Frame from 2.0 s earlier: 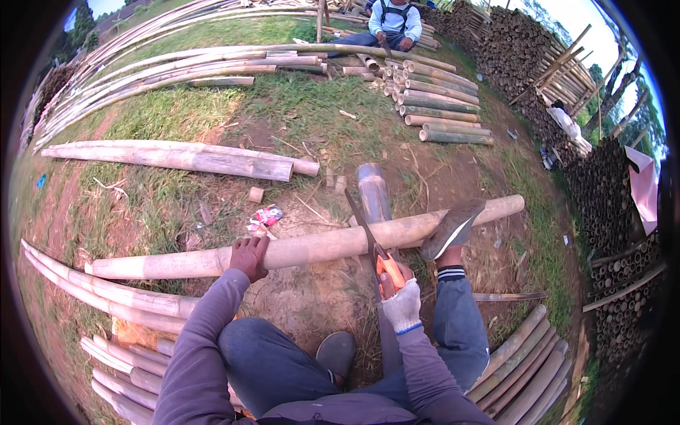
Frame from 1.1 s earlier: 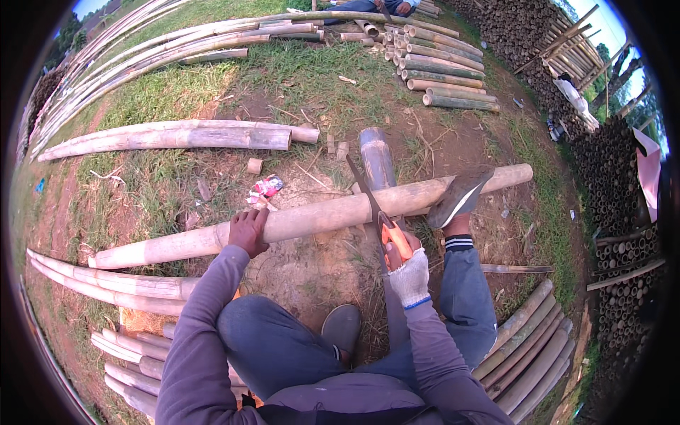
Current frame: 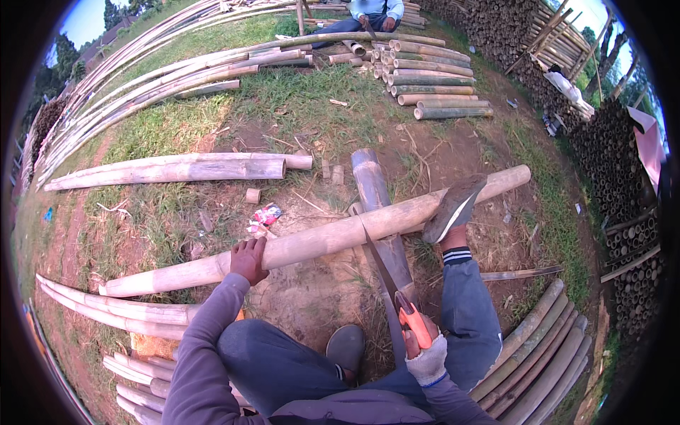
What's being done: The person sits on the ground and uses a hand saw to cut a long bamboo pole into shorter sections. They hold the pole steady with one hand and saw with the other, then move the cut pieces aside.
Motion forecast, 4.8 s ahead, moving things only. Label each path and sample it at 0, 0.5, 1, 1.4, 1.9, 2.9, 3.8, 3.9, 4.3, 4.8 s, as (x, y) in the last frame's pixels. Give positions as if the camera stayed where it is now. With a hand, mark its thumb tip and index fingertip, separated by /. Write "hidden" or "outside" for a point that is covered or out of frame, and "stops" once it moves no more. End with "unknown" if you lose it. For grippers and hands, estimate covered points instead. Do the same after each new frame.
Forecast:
hand saw with orange handle: (398, 296) (374, 238) (378, 242) stops
left hand: (267, 274)/(263, 239) (268, 272)/(264, 236) (266, 273)/(263, 237) (267, 273)/(263, 237) (305, 271)/(302, 242) (399, 384)/(407, 369) (401, 387)/(407, 369) (401, 385)/(406, 368) (400, 382)/(405, 365) (396, 382)/(406, 364)
right hand: (407, 332)/(415, 315) (380, 264)/(388, 252) (377, 266)/(388, 260) (402, 277)/(418, 261) (376, 331)/(387, 311) (418, 221)/(429, 207) (360, 310)/(369, 285) (346, 332)/(354, 308) (341, 339)/(348, 317) (343, 343)/(350, 320)

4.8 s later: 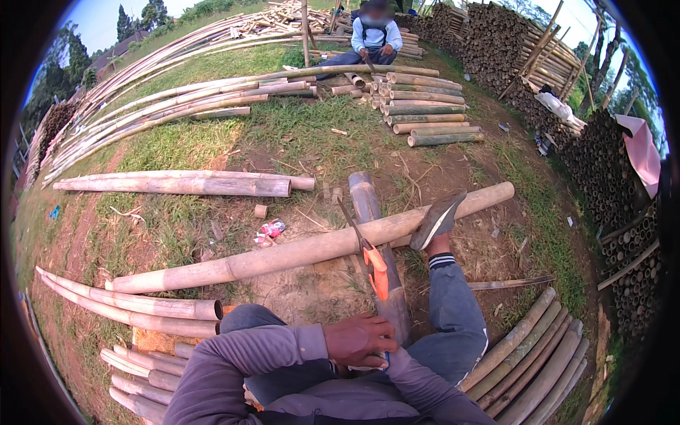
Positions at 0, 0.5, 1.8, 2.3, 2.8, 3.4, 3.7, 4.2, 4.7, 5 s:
left hand: (383, 366)/(392, 350) (371, 347)/(395, 330) (276, 245)/(269, 212) (264, 282)/(250, 250) (260, 283)/(247, 254) stops
right hand: (337, 338)/(343, 317) (406, 312)/(416, 297) (444, 296)/(463, 292) (387, 292)/(404, 271) (372, 273)/(381, 264) stops

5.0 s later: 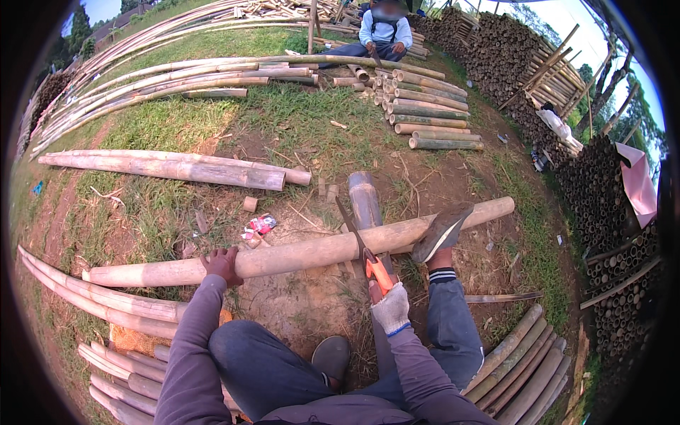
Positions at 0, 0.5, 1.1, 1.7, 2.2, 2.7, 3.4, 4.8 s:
hand saw with orange handle: (368, 253) (368, 254) (366, 254) (363, 240) (382, 282) (388, 300) (369, 258) (369, 255)
right hand: (371, 284)/(380, 280) (372, 285)/(380, 283) (373, 285)/(379, 282) (374, 260)/(382, 262) (391, 310)/(396, 308) (389, 332)/(396, 328) (366, 280)/(376, 285) (366, 277)/(377, 275)

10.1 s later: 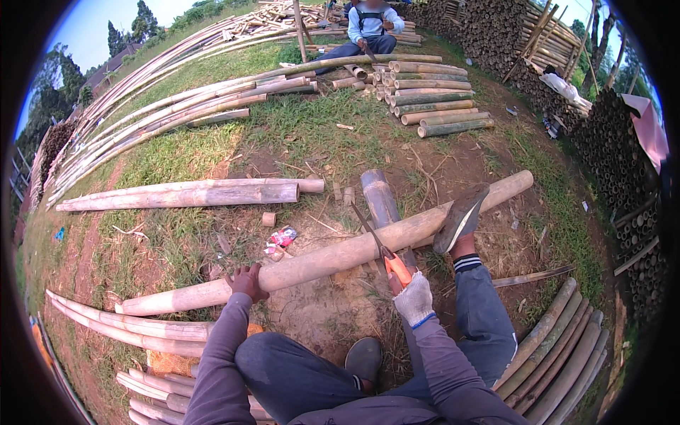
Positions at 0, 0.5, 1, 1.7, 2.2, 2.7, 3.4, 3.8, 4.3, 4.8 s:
right hand: (390, 275)/(401, 273) (390, 276)/(400, 274) (391, 276)/(401, 273) (390, 276)/(401, 273) (390, 277)/(400, 273) (391, 280)/(401, 275) (392, 279)/(401, 274) (392, 278)/(401, 274) (396, 281)/(407, 280) (400, 295)/(408, 290)

